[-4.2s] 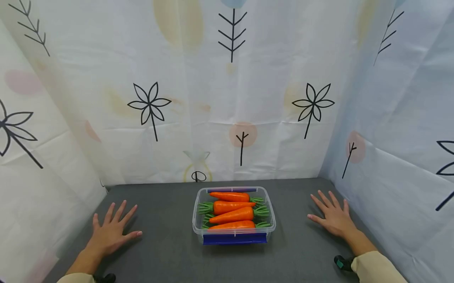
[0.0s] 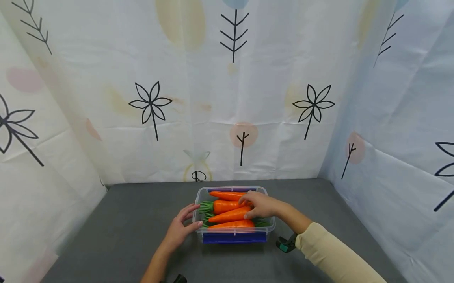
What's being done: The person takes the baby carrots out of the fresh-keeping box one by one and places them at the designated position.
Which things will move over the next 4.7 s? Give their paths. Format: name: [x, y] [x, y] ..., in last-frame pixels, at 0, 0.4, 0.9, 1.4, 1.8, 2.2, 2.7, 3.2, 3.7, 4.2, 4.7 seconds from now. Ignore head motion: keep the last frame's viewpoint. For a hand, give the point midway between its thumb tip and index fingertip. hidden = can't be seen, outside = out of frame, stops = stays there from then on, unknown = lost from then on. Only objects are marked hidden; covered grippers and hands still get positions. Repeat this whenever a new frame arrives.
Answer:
orange carrot with green top: [234, 215] [234, 214] [235, 212] [245, 195] [259, 181] [270, 179] [278, 187] [278, 193] stops
right hand: [240, 213] [240, 214] [240, 213] [251, 198] [265, 185] [275, 184] [281, 191] [280, 197] [280, 195] [276, 179] [252, 177]

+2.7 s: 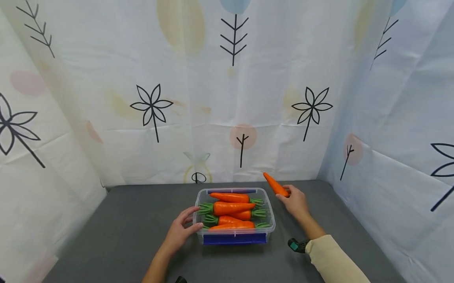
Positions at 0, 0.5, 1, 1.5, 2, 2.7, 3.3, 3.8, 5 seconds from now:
orange carrot with green top: [230, 208] [230, 208] [230, 208] [230, 208] [230, 208] [230, 208] [228, 210] [230, 210] [264, 182]
right hand: [280, 192] [280, 198] [280, 196] [275, 180] [252, 178] [230, 202] [224, 211] [228, 209] [265, 183]

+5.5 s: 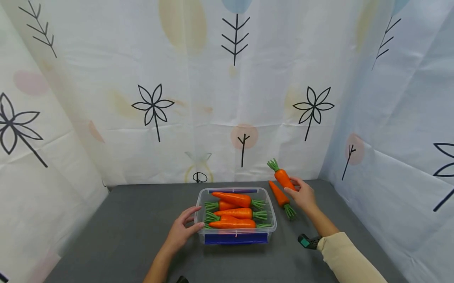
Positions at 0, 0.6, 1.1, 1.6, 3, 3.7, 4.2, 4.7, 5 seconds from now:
orange carrot with green top: [285, 181] [291, 190] [290, 191] [293, 196] stops
right hand: [287, 184] [294, 194] [293, 196] [295, 190] [244, 182] [235, 200] [237, 204] [239, 204] [238, 199]

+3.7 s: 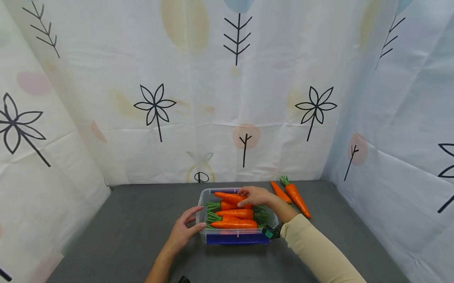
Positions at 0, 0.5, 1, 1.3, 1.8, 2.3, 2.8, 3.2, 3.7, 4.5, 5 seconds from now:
orange carrot with green top: [236, 199] [235, 203] [236, 201] [236, 196] [245, 179] [267, 167] [286, 169] [296, 174] [304, 186] [306, 197] [307, 199]
right hand: [237, 200] [239, 204] [241, 204] [239, 199] [251, 182] [274, 171] [291, 173] [301, 179] [309, 191] [310, 201] [308, 190]

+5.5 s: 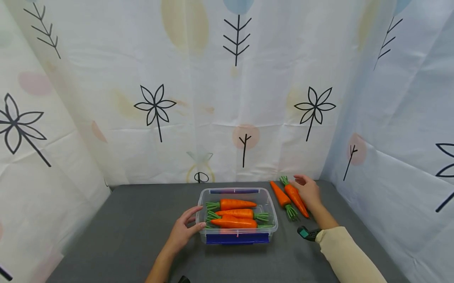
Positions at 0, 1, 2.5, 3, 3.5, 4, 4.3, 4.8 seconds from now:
orange carrot with green top: [238, 223] [238, 223] [237, 224] [238, 214] [242, 195] [258, 179] [272, 171] [291, 171]
right hand: [292, 179] [247, 192] [242, 225] [241, 215] [245, 196] [260, 180] [275, 173] [295, 175]

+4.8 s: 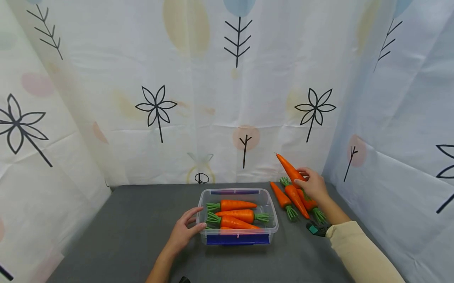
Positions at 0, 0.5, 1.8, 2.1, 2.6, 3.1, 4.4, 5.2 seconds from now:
orange carrot with green top: [292, 171] [307, 180] [315, 196] [322, 199] stops
left hand: [202, 217] [202, 218] [202, 217] [202, 217] [202, 217] [202, 217] [223, 207] [230, 222]
right hand: [296, 176] [311, 185] [321, 199] [314, 194] [299, 189] [282, 191] [265, 203] [266, 203]

